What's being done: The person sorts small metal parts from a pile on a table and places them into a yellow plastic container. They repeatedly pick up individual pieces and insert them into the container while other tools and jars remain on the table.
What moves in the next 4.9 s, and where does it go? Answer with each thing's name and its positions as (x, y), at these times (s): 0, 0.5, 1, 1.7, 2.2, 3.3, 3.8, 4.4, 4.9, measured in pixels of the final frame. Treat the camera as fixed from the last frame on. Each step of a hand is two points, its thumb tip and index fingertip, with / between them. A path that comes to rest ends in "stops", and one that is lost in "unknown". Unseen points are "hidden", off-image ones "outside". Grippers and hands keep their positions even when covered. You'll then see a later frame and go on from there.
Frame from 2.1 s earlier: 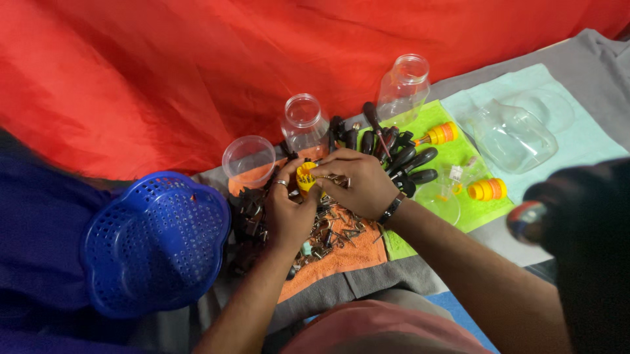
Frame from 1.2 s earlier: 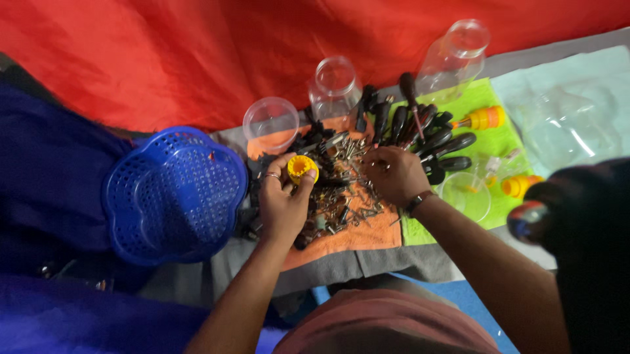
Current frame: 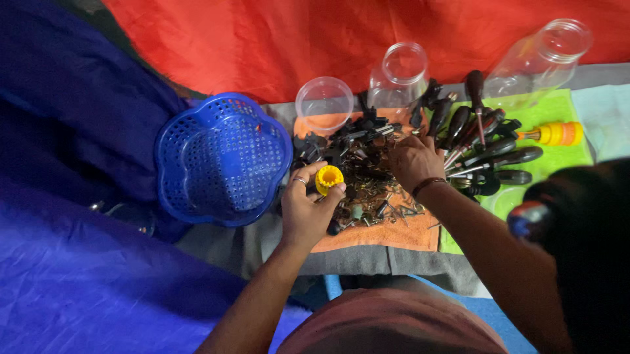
yellow plastic bit holder: (329, 179) (321, 180) (367, 173) (399, 180) (393, 179) (349, 187) (355, 188) (360, 184) (361, 175)
small metal screwdriver bit: hidden hidden (384, 176) (418, 169) (407, 176) hidden hidden hidden hidden
left hand: (342, 186)/(326, 165) (331, 182)/(317, 163) (375, 181)/(362, 156) (409, 199)/(397, 163) (406, 196)/(392, 164) (360, 196)/(344, 175) (364, 198)/(351, 174) (368, 196)/(353, 168) (370, 188)/(357, 159)
right hand: (395, 161)/(392, 161) (377, 178)/(381, 175) (388, 190)/(394, 181) (422, 176)/(426, 166) (411, 185)/(413, 175) (397, 205)/(392, 199) (391, 201)/(391, 188) (404, 202)/(400, 201) (405, 181)/(406, 169)

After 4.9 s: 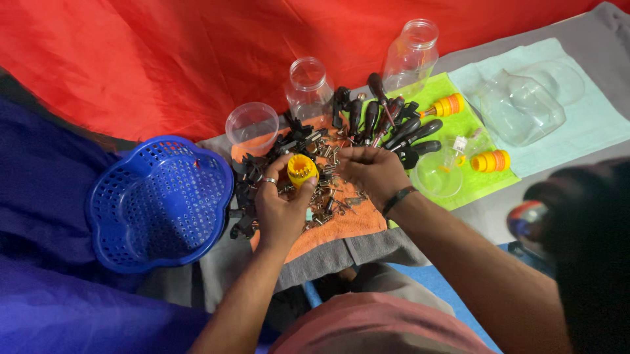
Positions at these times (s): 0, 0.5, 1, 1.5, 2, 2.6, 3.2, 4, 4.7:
yellow plastic bit holder: (301, 170) (307, 173) (307, 178) (309, 178) (307, 187) (271, 211) (278, 206) (279, 201) (283, 200)
small metal screwdriver bit: (337, 160) (319, 165) (322, 173) (325, 162) (318, 180) hidden hidden hidden hidden
left hand: (313, 179)/(293, 157) (319, 184)/(299, 154) (321, 187)/(300, 158) (321, 186)/(302, 158) (319, 198)/(299, 173) (282, 214)/(260, 193) (290, 211)/(269, 191) (290, 206)/(270, 186) (293, 206)/(275, 186)
right hand: (345, 167)/(343, 157) (325, 172)/(326, 157) (329, 177)/(328, 165) (328, 164)/(328, 158) (323, 187)/(320, 175) (339, 227)/(336, 194) (331, 203)/(338, 164) (347, 175)/(351, 162) (341, 189)/(331, 188)

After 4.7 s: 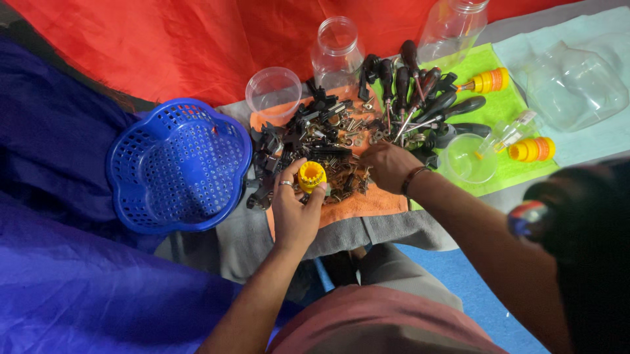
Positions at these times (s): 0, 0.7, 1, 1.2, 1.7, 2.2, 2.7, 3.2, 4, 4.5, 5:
yellow plastic bit holder: (312, 177) (320, 173) (320, 175) (318, 175) (318, 177) (318, 173) (317, 172) (328, 172) (347, 164) (350, 168) (337, 168)
small metal screwdriver bit: hidden hidden hidden hidden hidden hidden hidden (342, 165) (360, 156) (362, 147) (345, 148)
left hand: (322, 184)/(305, 161) (331, 182)/(314, 156) (329, 184)/(313, 159) (329, 184)/(312, 158) (330, 185)/(312, 160) (328, 181)/(310, 157) (327, 179)/(310, 156) (329, 179)/(326, 153) (348, 169)/(346, 145) (352, 174)/(350, 145) (340, 174)/(334, 147)
right hand: (371, 170)/(360, 168) (381, 144)/(377, 144) (381, 131)/(367, 126) (371, 150)/(364, 143) (378, 136)/(378, 122) (372, 145)/(375, 152) (373, 150)/(378, 153) (344, 165)/(341, 168) (361, 158)/(358, 160) (371, 149)/(368, 150) (350, 153)/(349, 144)

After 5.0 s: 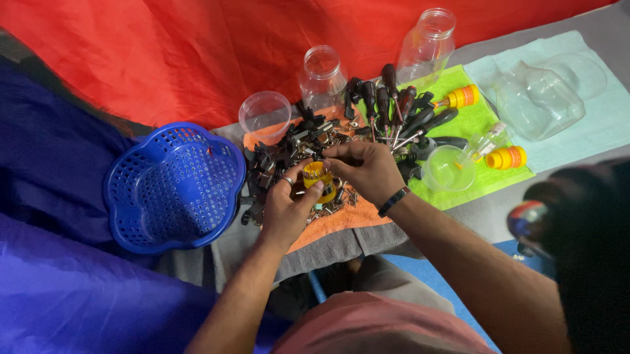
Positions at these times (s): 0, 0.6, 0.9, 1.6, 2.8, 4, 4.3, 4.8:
yellow plastic bit holder: (318, 180) (300, 187) (298, 194) (311, 195) (319, 201) (292, 217) (290, 220) (284, 225)
small metal screwdriver bit: hidden hidden hidden (342, 159) (330, 187) hidden hidden hidden
left hand: (321, 184)/(315, 160) (308, 195)/(293, 174) (305, 202)/(289, 186) (316, 200)/(301, 183) (332, 208)/(317, 186) (303, 223)/(283, 205) (303, 227)/(281, 208) (296, 231)/(274, 212)
right hand: (330, 165)/(329, 157) (356, 164)/(353, 166) (361, 175)/(359, 172) (349, 164)/(344, 158) (342, 189)/(337, 184) (344, 180)/(343, 157) (336, 188)/(320, 175) (329, 184)/(328, 179)

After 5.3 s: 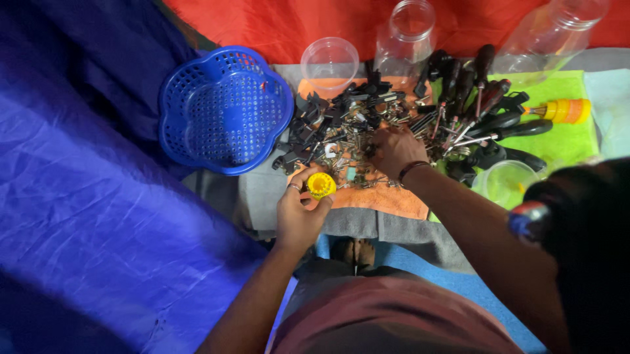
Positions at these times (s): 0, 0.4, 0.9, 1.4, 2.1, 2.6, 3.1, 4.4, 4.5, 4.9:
yellow plastic bit holder: (321, 186) (315, 178) (316, 151) (318, 157) (335, 167) (319, 168) (323, 171) (333, 173) (335, 171) (347, 171)
small metal screwdriver bit: hidden hidden (351, 139) (342, 148) (352, 162) hidden hidden hidden hidden hidden
small metal screwdriver bit: hidden hidden hidden hidden hidden hidden hidden hidden (386, 159) (366, 155)
left hand: (332, 196)/(317, 169) (327, 188)/(308, 162) (327, 163)/(308, 135) (318, 171)/(311, 139) (340, 180)/(326, 144) (325, 179)/(313, 150) (328, 182)/(317, 153) (334, 185)/(322, 153) (335, 182)/(326, 150) (347, 182)/(342, 150)
right hand: (374, 158)/(376, 143) (378, 144)/(372, 133) (357, 147)/(354, 139) (353, 155)/(357, 143) (355, 169)/(358, 138) (416, 165)/(420, 162) (381, 193)/(379, 180) (394, 172)/(397, 170) (388, 170)/(392, 166) (373, 161)/(369, 151)

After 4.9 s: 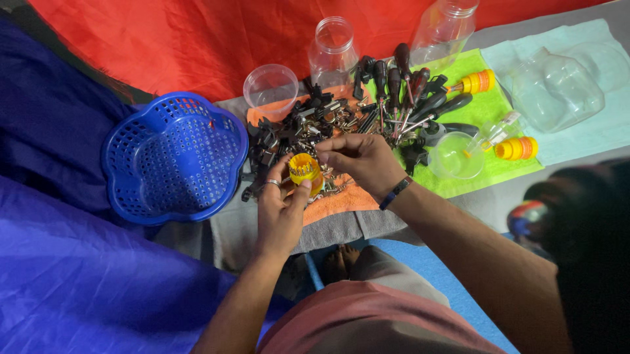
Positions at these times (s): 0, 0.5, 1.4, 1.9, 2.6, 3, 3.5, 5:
yellow plastic bit holder: (304, 172) (309, 175) (313, 177) (300, 186) (299, 191) (304, 193) (313, 191) (381, 158)
left hand: (306, 182)/(294, 155) (311, 185)/(300, 157) (323, 182)/(311, 160) (310, 190)/(297, 169) (312, 195)/(297, 173) (317, 198)/(302, 176) (325, 197)/(309, 172) (394, 172)/(378, 142)
right hand: (325, 157)/(318, 149) (323, 166)/(321, 158) (352, 185)/(357, 171) (351, 191)/(346, 175) (358, 178)/(353, 161) (359, 160)/(359, 163) (358, 161)/(355, 153) (400, 160)/(395, 153)

